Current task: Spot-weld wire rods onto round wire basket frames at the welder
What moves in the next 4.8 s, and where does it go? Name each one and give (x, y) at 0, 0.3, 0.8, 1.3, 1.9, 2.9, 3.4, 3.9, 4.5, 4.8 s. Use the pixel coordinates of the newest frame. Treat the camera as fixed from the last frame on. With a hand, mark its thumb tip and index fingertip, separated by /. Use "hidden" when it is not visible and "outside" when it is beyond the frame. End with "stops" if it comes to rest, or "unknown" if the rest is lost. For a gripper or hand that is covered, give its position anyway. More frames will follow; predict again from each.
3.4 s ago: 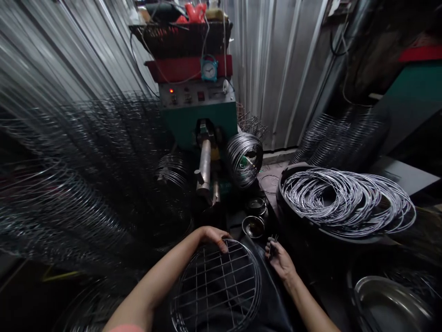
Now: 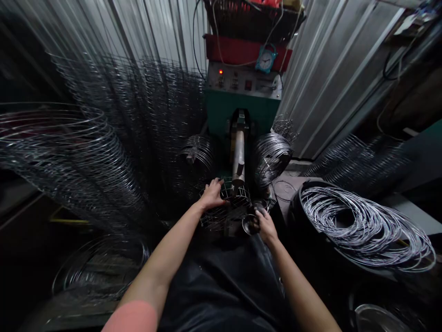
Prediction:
round wire basket frame: (227, 205) (225, 204) (225, 201) (227, 230) (231, 223) (229, 211) (230, 203) (228, 200) stops
bunch of short wire rods: (258, 215) (269, 237) (265, 261) (237, 242) (236, 228) (237, 203) (263, 254) (273, 246) (272, 272) (279, 261)
left hand: (227, 203)/(224, 181) (228, 203)/(226, 180) (211, 216)/(205, 187) (214, 244)/(215, 213) (223, 233)/(226, 205) (227, 211)/(228, 188) (226, 210)/(225, 184) (227, 204)/(224, 182) (216, 215)/(207, 182) (216, 214)/(201, 189)
right hand: (254, 209)/(253, 209) (268, 231)/(266, 229) (264, 262)/(261, 259) (233, 251)/(227, 252) (240, 234)/(231, 230) (237, 209)/(232, 204) (263, 250)/(260, 245) (273, 242)/(271, 241) (270, 273)/(266, 266) (273, 259)/(270, 256)

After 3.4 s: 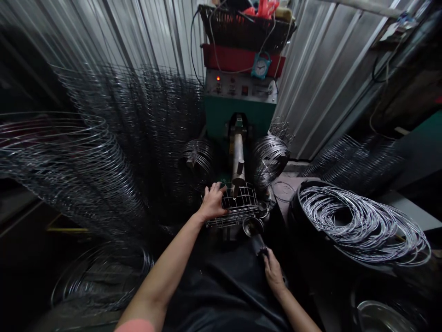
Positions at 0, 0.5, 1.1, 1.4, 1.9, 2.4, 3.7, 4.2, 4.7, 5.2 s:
round wire basket frame: (231, 205) (229, 201) (229, 202) (228, 201) (235, 226) (238, 227) (235, 215) (234, 202) (230, 202) (224, 217)
bunch of short wire rods: (265, 254) (274, 246) (274, 272) (281, 261) (258, 253) (238, 235) (238, 214) (255, 227) (277, 256) (258, 244)
left hand: (227, 211)/(226, 186) (228, 205)/(224, 184) (217, 217)/(208, 185) (217, 216)/(202, 191) (221, 242)/(215, 212) (227, 240)/(225, 210) (226, 220)/(224, 195) (226, 211)/(222, 187) (220, 220)/(206, 191) (215, 226)/(203, 204)
right hand: (264, 250)/(262, 245) (274, 242)/(272, 241) (273, 272)/(268, 266) (275, 258)/(271, 256) (256, 258)/(251, 254) (237, 240)/(231, 231) (238, 216)/(232, 213) (254, 219)/(252, 221) (272, 250)/(270, 249) (256, 251)/(250, 247)

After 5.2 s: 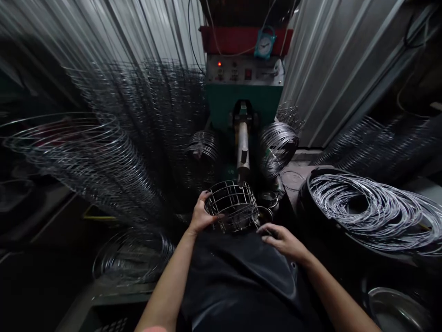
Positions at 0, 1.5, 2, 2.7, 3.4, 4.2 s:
round wire basket frame: (231, 207) (239, 205) (238, 197) (235, 194) (236, 205) (238, 220)
bunch of short wire rods: (264, 231) (245, 205) (262, 215) (274, 232) (274, 249) (250, 226)
left hand: (223, 215)/(211, 194) (235, 207)/(232, 185) (235, 202)/(230, 180) (236, 193)/(228, 176) unknown
right hand: (263, 238)/(256, 234) (245, 206)/(238, 202) (260, 212)/(259, 212) (271, 230)/(270, 230) (271, 249)/(268, 249) (249, 234)/(242, 233)

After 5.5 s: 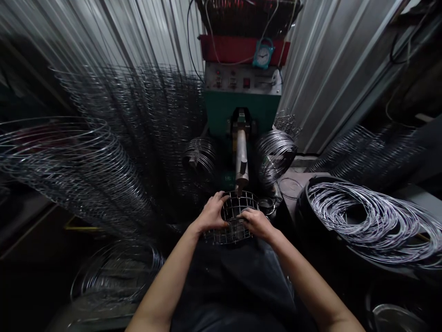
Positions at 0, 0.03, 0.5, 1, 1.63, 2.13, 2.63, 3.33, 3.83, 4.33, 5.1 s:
round wire basket frame: (231, 218) (231, 218) (231, 212) (231, 206) (229, 205) (233, 217) (239, 234) (235, 226) (236, 218) (235, 210) (235, 205)
bunch of short wire rods: (241, 218) (241, 218) (242, 210) (268, 242) (274, 261) (268, 256) (261, 249) (242, 232) (241, 220) (243, 208) (269, 257)
left hand: (227, 225)/(230, 198) (227, 225)/(231, 198) (228, 216)/(229, 191) (230, 206)/(226, 184) (216, 217)/(210, 191) unknown
right hand: (241, 222)/(236, 219) (241, 222)/(236, 219) (241, 212)/(235, 208) (268, 238)/(264, 235) (274, 262)/(269, 260) (265, 272)/(263, 269) (254, 261)/(249, 249) (243, 237)/(238, 231) (241, 223)/(238, 221) (240, 212)/(238, 210) (270, 259)/(265, 255)

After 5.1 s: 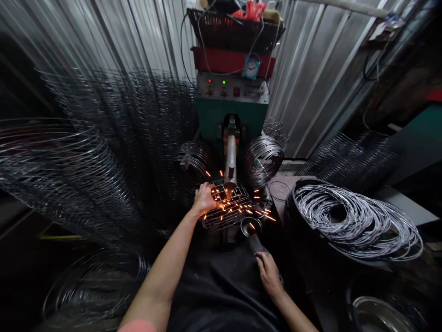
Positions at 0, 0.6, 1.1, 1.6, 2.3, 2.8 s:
round wire basket frame: (226, 207) (227, 218) (229, 231) (229, 227) (229, 220) (230, 212)
bunch of short wire rods: (259, 257) (252, 251) (245, 244) (230, 231) (231, 222) (233, 210)
right hand: (259, 258)/(255, 256) (255, 274)/(254, 266) (247, 255)/(240, 252) (228, 237)/(223, 233) (230, 224)/(228, 222) (230, 213)/(229, 212)

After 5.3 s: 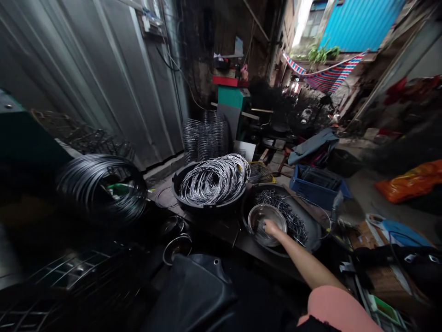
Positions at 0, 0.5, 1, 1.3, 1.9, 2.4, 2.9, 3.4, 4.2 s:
round wire basket frame: hidden hidden outside outside outside outside (105, 331) (94, 328) (88, 317)
bunch of short wire rods: (264, 224) (222, 224) (196, 249) (189, 258) (120, 318) (134, 312) (124, 311) (104, 310) (99, 305)
right hand: (257, 222)/(260, 226) (220, 224)/(219, 224) (193, 253)/(192, 252) (185, 264)/(185, 261) (112, 330)/outside (136, 324)/outside (128, 321)/(109, 329) (117, 317)/(86, 331) (107, 303)/(88, 316)

